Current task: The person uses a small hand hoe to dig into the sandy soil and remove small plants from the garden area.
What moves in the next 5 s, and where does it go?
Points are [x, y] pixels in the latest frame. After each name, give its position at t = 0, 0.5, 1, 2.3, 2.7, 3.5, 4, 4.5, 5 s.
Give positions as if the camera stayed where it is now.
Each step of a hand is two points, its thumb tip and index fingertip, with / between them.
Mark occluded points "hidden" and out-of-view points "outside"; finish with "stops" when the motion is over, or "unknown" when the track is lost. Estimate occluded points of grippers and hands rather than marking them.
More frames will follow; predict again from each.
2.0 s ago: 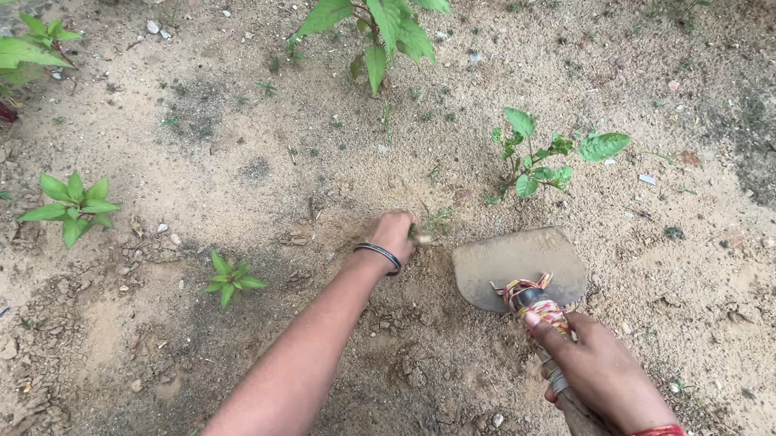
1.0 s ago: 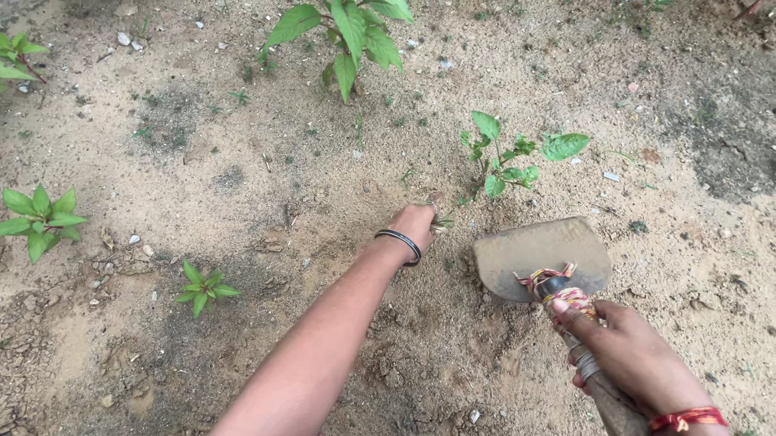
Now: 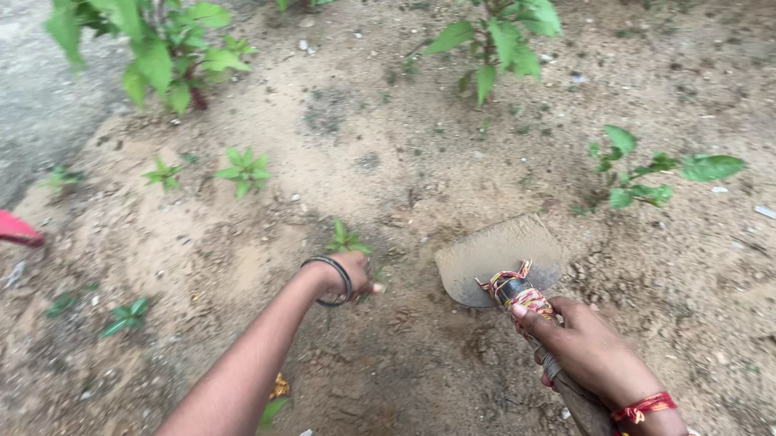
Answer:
hand hoe with thread-wrapped wooden handle: [515, 293] [500, 276] [566, 274] [690, 251] [683, 248] [718, 267] [721, 265] [686, 196] [689, 242]
small wispy grass weed: [382, 270] [331, 319] stops
small broad-leaved weed: [637, 173] [637, 173] [637, 173] [637, 173] [637, 173] [627, 177] [564, 175] [544, 187] [512, 170]
left hand: [381, 294]/[359, 285] [363, 294]/[348, 272] [577, 317]/[590, 242] [551, 235]/[550, 223] [557, 227]/[557, 227] [567, 228]/[564, 213] [560, 213]/[563, 212] [532, 219]/[541, 215] [525, 216]/[519, 221]
right hand: [516, 311]/[539, 319] [502, 302]/[540, 300] [591, 285]/[624, 283] [758, 190]/[768, 205] [741, 190]/[746, 203] outside [774, 217]/outside [708, 142]/[724, 144] [719, 190]/[723, 189]

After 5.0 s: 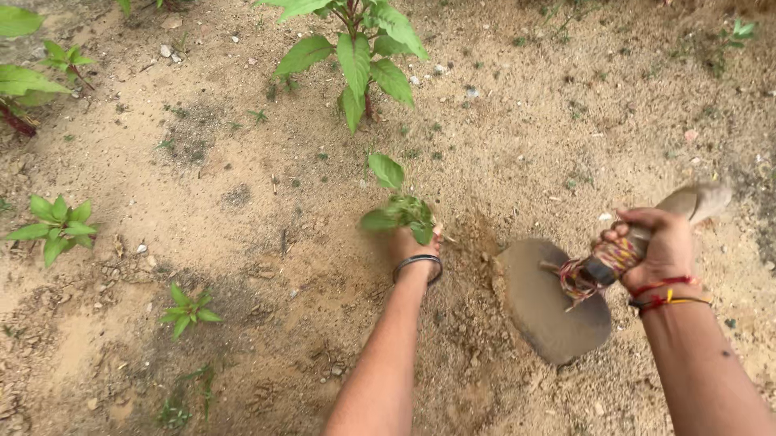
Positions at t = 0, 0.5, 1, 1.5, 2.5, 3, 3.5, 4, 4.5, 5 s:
hand hoe with thread-wrapped wooden handle: [597, 269] [561, 222] [581, 282] [582, 286] [613, 302] [600, 298] [648, 284] [578, 246] [594, 267] [562, 230]
small broad-leaved weed: [400, 206] [315, 236] [437, 274] [446, 271] [418, 294] [385, 291] [398, 285] [425, 230] [476, 225] [424, 195]
left hand: [436, 234]/[431, 239] [369, 244]/[368, 247] [454, 315]/[436, 314] [456, 299]/[450, 305] [444, 319]/[434, 325] [418, 311]/[410, 313] [424, 302]/[420, 313] [430, 261]/[429, 263] [464, 256]/[459, 259] [422, 229]/[417, 221]
right hand: [625, 211]/[628, 209] [572, 150]/[585, 145] [595, 210]/[612, 206] [591, 221]/[597, 220] [618, 233]/[623, 228] [629, 230]/[635, 227] [707, 217]/[713, 220] [617, 187]/[633, 188] [631, 208]/[632, 209] [609, 166]/[612, 172]

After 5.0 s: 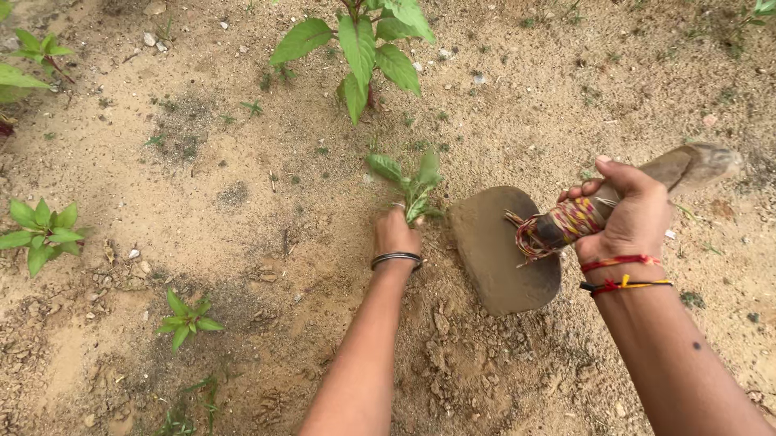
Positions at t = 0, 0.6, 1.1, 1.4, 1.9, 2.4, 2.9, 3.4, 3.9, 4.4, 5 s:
hand hoe with thread-wrapped wooden handle: [555, 226] [492, 184] [492, 213] [368, 223] [263, 292] [323, 277] [401, 164] [411, 187] [449, 202] [433, 167] [440, 231]
small broad-leaved weed: [415, 187] [398, 157] [349, 174] [250, 221] [142, 425] [176, 435] [176, 435] hidden hidden hidden hidden
left hand: [414, 221]/[409, 212] [399, 200]/[396, 196] [364, 197]/[360, 205] [307, 230]/[306, 238] [228, 357]/[251, 361] [207, 385]/[175, 410] [207, 237]/[204, 165] [281, 155]/[276, 145] [375, 173]/[374, 157] [371, 146]/[374, 141] [346, 157]/[351, 153]
right hand: [608, 161]/[610, 167] [515, 125]/[531, 129] [491, 133]/[513, 138] [347, 128]/[379, 132] [194, 221]/[220, 210] [256, 225]/[284, 212] [346, 58]/[370, 53] [377, 117]/[396, 98] [481, 127]/[486, 123] [497, 79]/[504, 86] [466, 245]/[486, 250]

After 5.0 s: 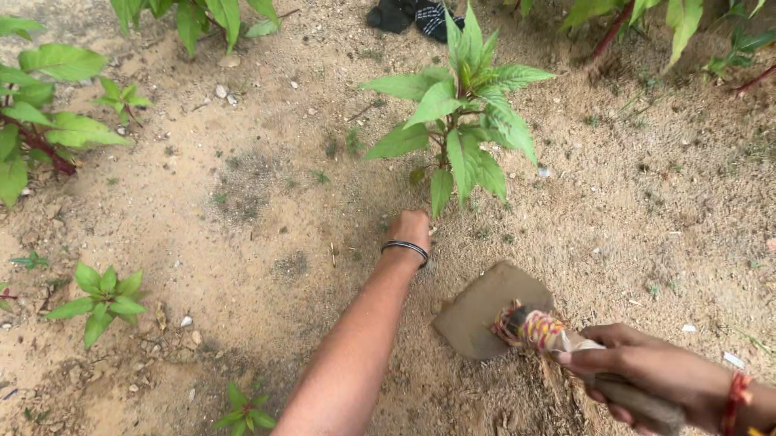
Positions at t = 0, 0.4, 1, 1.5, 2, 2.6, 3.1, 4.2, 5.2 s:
hand hoe with thread-wrapped wooden handle: [527, 325] [504, 276] [562, 293] [585, 307] [582, 309] [606, 289] [557, 248] [540, 268] [516, 302]
left hand: [418, 225]/[421, 221] [419, 222]/[422, 219] [423, 235]/[423, 234] [466, 235]/[455, 239] [493, 235]/[491, 238] [478, 221]/[477, 218] [478, 211]/[479, 209] [458, 223]/[464, 225] [393, 229]/[388, 230]
right hand: [563, 349]/[573, 352] [509, 305]/[517, 317] [587, 353]/[602, 344] [597, 347]/[602, 350] [587, 360]/[612, 341] [612, 325]/[616, 329] [557, 292]/[573, 294] [549, 306]/[559, 305] [524, 333]/[536, 326]

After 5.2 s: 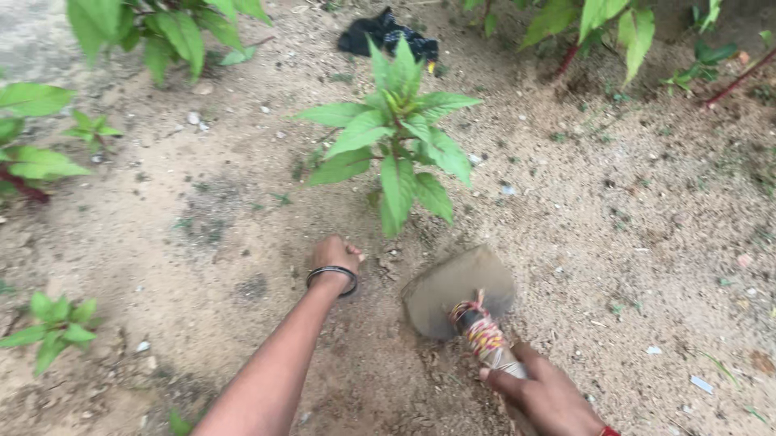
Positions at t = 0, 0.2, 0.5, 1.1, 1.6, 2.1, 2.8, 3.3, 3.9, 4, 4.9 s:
hand hoe with thread-wrapped wooden handle: [477, 327] [428, 326] [416, 333] [393, 362] [369, 279] [346, 240] [334, 334] [353, 329] [354, 300] [353, 286] [286, 276]
left hand: [360, 257]/[354, 258] [339, 266]/[339, 269] [314, 265]/[323, 263] [304, 262]/[312, 260] [269, 247]/[273, 243] [261, 270]/[270, 264] [251, 252]/[260, 253] [358, 186]/[361, 185] [277, 251]/[274, 246] [258, 280]/[261, 255] outside/[157, 432]
right hand: [483, 360]/[500, 350] [437, 366]/[448, 360] [422, 371]/[436, 360] [400, 391]/[415, 369] [381, 303]/[383, 310] [349, 261]/[359, 275] [348, 372]/[374, 357] [357, 362]/[380, 356] [361, 333]/[382, 346] [358, 319]/[380, 331] [294, 300]/[324, 316]

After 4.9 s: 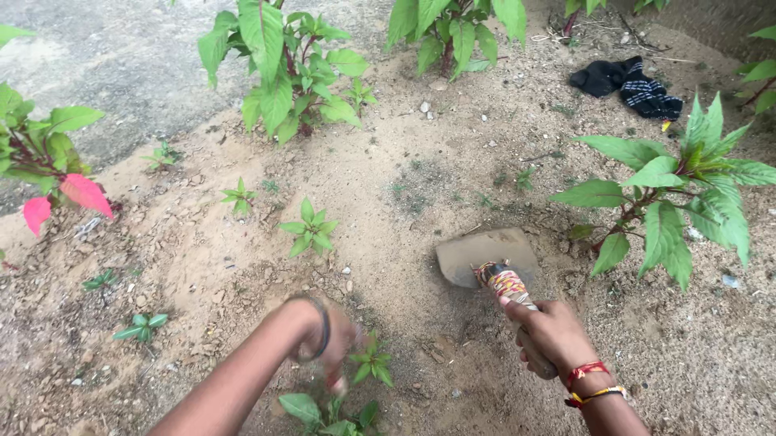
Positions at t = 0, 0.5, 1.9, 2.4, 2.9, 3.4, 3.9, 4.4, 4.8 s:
hand hoe with thread-wrapped wooden handle: [501, 280] [489, 241] [444, 196] [493, 267] [489, 266] [530, 249] [645, 362] [651, 318] [749, 431]
left hand: [334, 394]/[364, 344] [442, 249]/[435, 232] [379, 245]/[368, 221] [409, 249]/[394, 227] [418, 256]/[407, 220] [452, 264]/[448, 223] [555, 271]/[568, 247] [559, 343]/[580, 323] [568, 343]/[590, 326]
right hand: [506, 303]/[517, 328] [489, 250]/[500, 278] [444, 207]/[464, 214] [501, 287]/[511, 298] [497, 285]/[501, 297] [528, 259]/[537, 275] [678, 378]/[708, 413] [669, 341]/[659, 366] outside

